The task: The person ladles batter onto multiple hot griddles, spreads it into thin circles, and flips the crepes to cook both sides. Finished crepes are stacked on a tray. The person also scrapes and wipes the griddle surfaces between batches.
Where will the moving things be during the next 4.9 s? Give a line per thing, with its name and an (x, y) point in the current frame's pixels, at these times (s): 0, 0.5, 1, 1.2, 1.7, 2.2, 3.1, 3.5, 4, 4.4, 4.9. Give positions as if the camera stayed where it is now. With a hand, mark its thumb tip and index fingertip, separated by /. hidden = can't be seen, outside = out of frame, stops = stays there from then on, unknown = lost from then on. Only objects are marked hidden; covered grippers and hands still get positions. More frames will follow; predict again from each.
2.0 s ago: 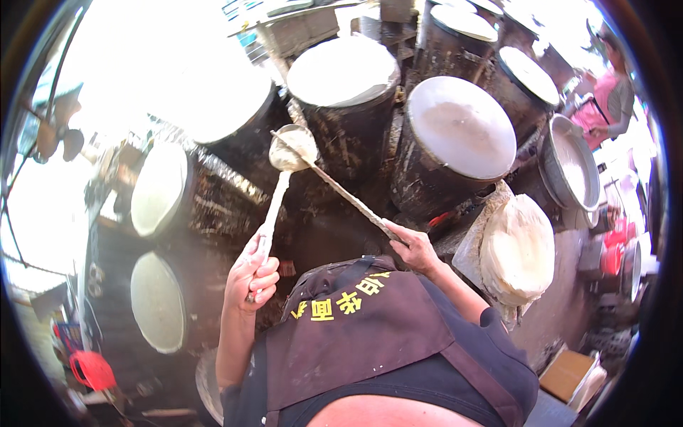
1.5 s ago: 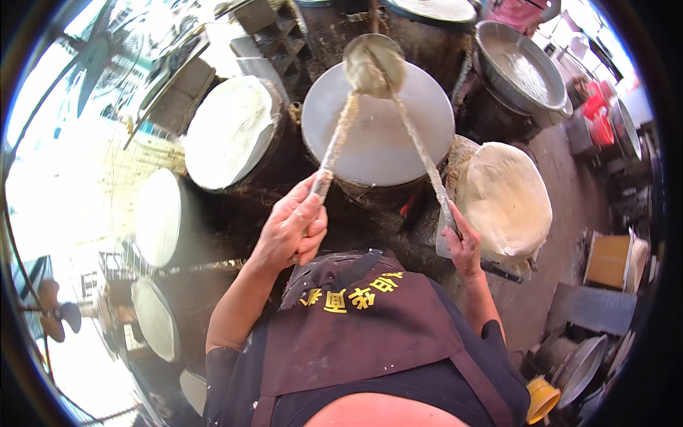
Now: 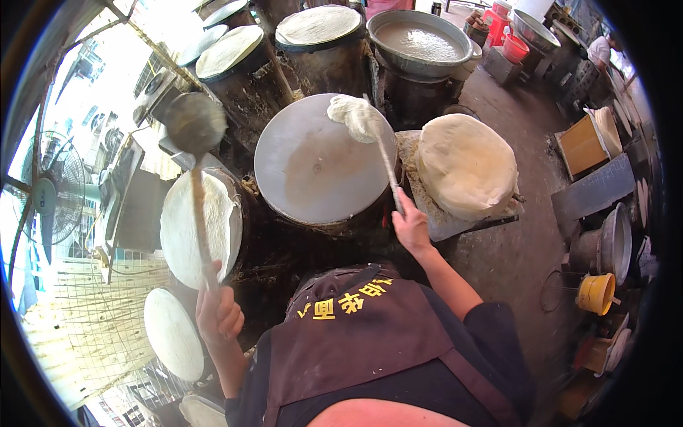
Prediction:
long-handled metal ladle: (198, 192) (188, 224) (179, 240) (178, 246) (182, 238) (196, 237) (186, 265) (188, 269) (185, 268) (195, 275) (217, 240)
batter-coated spreader stick: (386, 158) (352, 142) (327, 133) (363, 123) (342, 118) (315, 128) (305, 150) (312, 154) (319, 159) (326, 161) (361, 178)
left hand: (208, 287)/(215, 261) (208, 341)/(216, 307) (200, 343)/(208, 314) (201, 345)/(210, 317) (213, 347)/(221, 313) (234, 353)/(241, 316) (234, 378)/(238, 341) (241, 380)/(243, 343) (245, 380)/(245, 341) (258, 385)/(259, 346) (252, 361)/(262, 326)
right hand: (395, 213)/(400, 188) (363, 188)/(365, 165) (353, 175)/(350, 154) (375, 164)/(373, 146) (366, 157)/(358, 138) (357, 162)/(347, 145) (366, 156)/(351, 146) (373, 156)/(356, 149) (386, 145)/(369, 140) (391, 135)/(377, 134) (435, 161)/(423, 157)

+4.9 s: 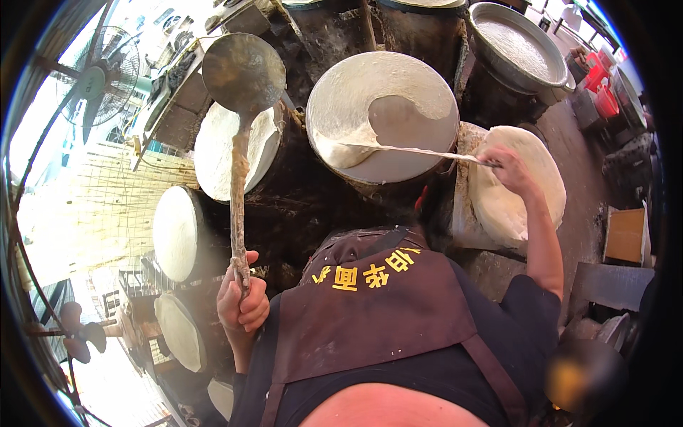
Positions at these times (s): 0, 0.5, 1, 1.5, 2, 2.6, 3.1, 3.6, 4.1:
long-handled metal ladle: (240, 155) (196, 170) (238, 183) (241, 179) (272, 163) (321, 123) (351, 122) (335, 129) (314, 154)
batter-coated spreader stick: (411, 151) (324, 155) (401, 177) (413, 173) (429, 157) (424, 95) (439, 95) (414, 105) (429, 103)
left hand: (225, 280)/(251, 252) (184, 278)/(205, 251) (205, 270)/(230, 251) (209, 273)/(233, 250) (231, 266)/(256, 246) (252, 236)/(288, 217) (281, 215)/(314, 199) (273, 229)/(307, 211) (268, 266)/(294, 241)
right hand: (490, 167)/(480, 158) (333, 192)/(334, 177) (402, 228)/(405, 211) (424, 231)/(425, 212) (441, 210)/(447, 192) (447, 142)/(450, 135) (442, 148)/(447, 128) (428, 159)/(432, 135) (436, 154)/(440, 132)

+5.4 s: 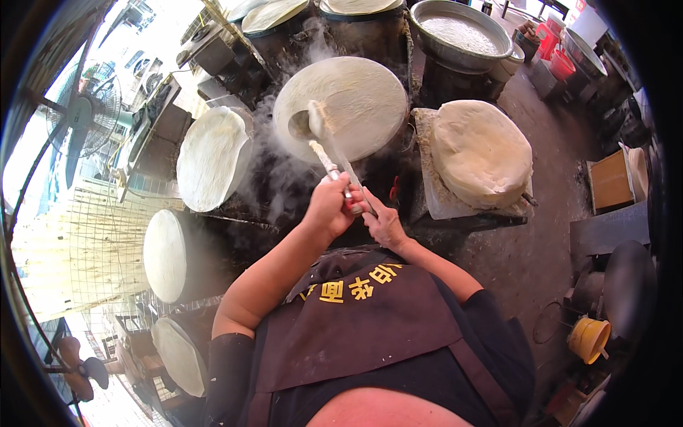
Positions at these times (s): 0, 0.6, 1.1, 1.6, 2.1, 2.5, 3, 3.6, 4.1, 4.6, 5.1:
long-handled metal ladle: (319, 152) (271, 221) (239, 261) (220, 261) (202, 261) (200, 268) (197, 285) (230, 252) (248, 226) (246, 228) (222, 253)
batter-coated spreader stick: (345, 163) (359, 163) (265, 220) (196, 333) (212, 321) (213, 328) (210, 339) (224, 316) (244, 301) (250, 306) (225, 318)
thin round crepe: (212, 158) (212, 158) (212, 158) (212, 158) (215, 161) (188, 154) (224, 185) (360, 193) (491, 131) (461, 148) (461, 148)
left hand: (347, 172)/(346, 176) (246, 282)/(260, 262) (234, 306)/(242, 290) (218, 304)/(230, 300) (212, 309)/(214, 295) (213, 315)/(214, 302) (209, 325)/(214, 318) (221, 306)/(233, 295) (231, 291)/(247, 310) (238, 298)/(251, 287) (229, 302)/(237, 296)
right hand: (365, 213)/(366, 186) (386, 199)/(378, 174) (306, 247)/(286, 225) (234, 302)/(227, 296) (235, 165)/(236, 166) (192, 163)/(195, 165) (247, 159)/(253, 154) (387, 162)/(396, 159) (531, 154)/(531, 153) (522, 167)/(534, 163) unknown

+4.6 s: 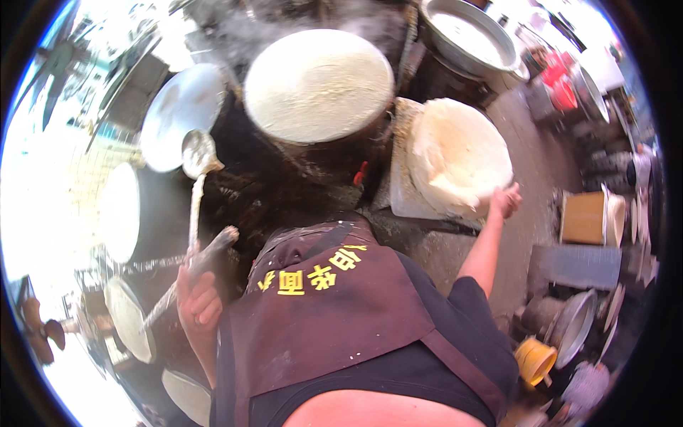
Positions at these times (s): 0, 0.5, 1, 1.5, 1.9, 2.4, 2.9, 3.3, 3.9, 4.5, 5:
long-handled metal ladle: (196, 195) (170, 219) (146, 243) (139, 253) (140, 255) (129, 227) (156, 101) (194, 87) (132, 71) (155, 115) (148, 161)
batter-coated spreader stick: (190, 278) (167, 286) (145, 294) (140, 300) (141, 302) (122, 284) (230, 78) (241, 101) (231, 105) (217, 92) (218, 82)
left hand: (180, 267)/(192, 259) (171, 270)/(180, 265) (151, 280)/(157, 266) (144, 287)/(151, 278) (147, 289)/(153, 282) (133, 267)/(141, 256) (159, 144)/(163, 131) (196, 122)/(196, 116) (136, 106)/(129, 94) (158, 152)/(160, 142) (152, 201)/(154, 190)

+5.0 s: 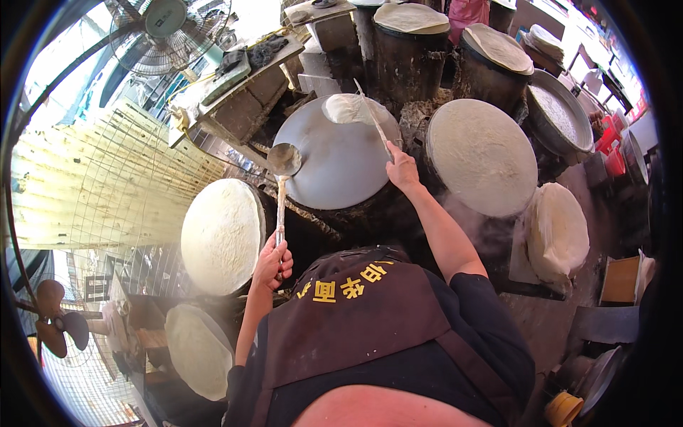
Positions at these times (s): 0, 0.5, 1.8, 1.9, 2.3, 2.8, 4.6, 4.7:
long-handled metal ladle: (282, 192) (264, 184) (252, 155) (252, 157) (248, 158) (256, 161) (243, 208) (249, 208)
batter-coated spreader stick: (377, 124) (370, 117) (338, 110) (314, 136) (315, 139) (331, 160) (367, 200) (377, 186)
left hand: (285, 242)/(283, 228) (256, 245)/(261, 227) (263, 271)/(272, 242) (265, 272)/(274, 244) (269, 279)/(278, 248) (278, 276)/(287, 249) (240, 306)/(252, 268) (240, 301)/(253, 263)
right hand: (388, 163)/(389, 143) (381, 156)/(380, 136) (370, 133)/(356, 117) (363, 152)/(345, 140) (367, 146)/(348, 139) (383, 148)/(366, 145) (389, 234)/(382, 216) (394, 222)/(390, 204)

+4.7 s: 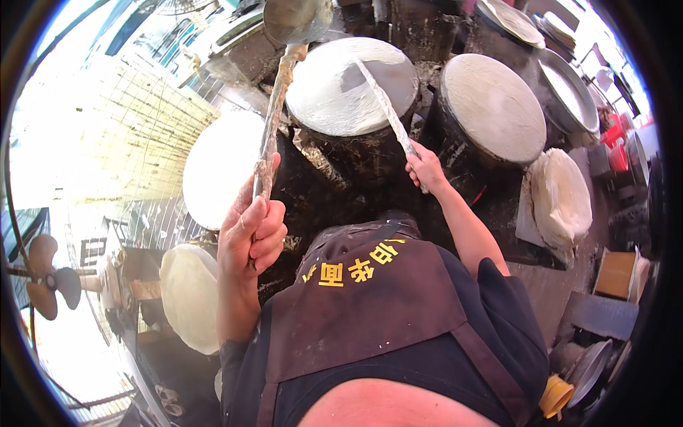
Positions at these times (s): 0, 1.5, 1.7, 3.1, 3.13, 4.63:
long-handled metal ladle: (279, 94) (366, 50) (370, 52) (324, 124) (325, 125) (324, 112)
batter-coated spreader stick: (393, 120) (402, 76) (401, 74) (406, 73) (406, 75) (382, 106)
left hand: (256, 195)/(272, 161) (342, 123)/(345, 106) (347, 118)/(351, 104) (305, 165)/(318, 157) (305, 167)/(318, 159) (323, 161)/(319, 151)
right hand: (409, 156)/(405, 140) (419, 103)/(418, 89) (407, 99)/(406, 86) (412, 116)/(409, 95) (410, 117)/(407, 97) (430, 130)/(414, 115)

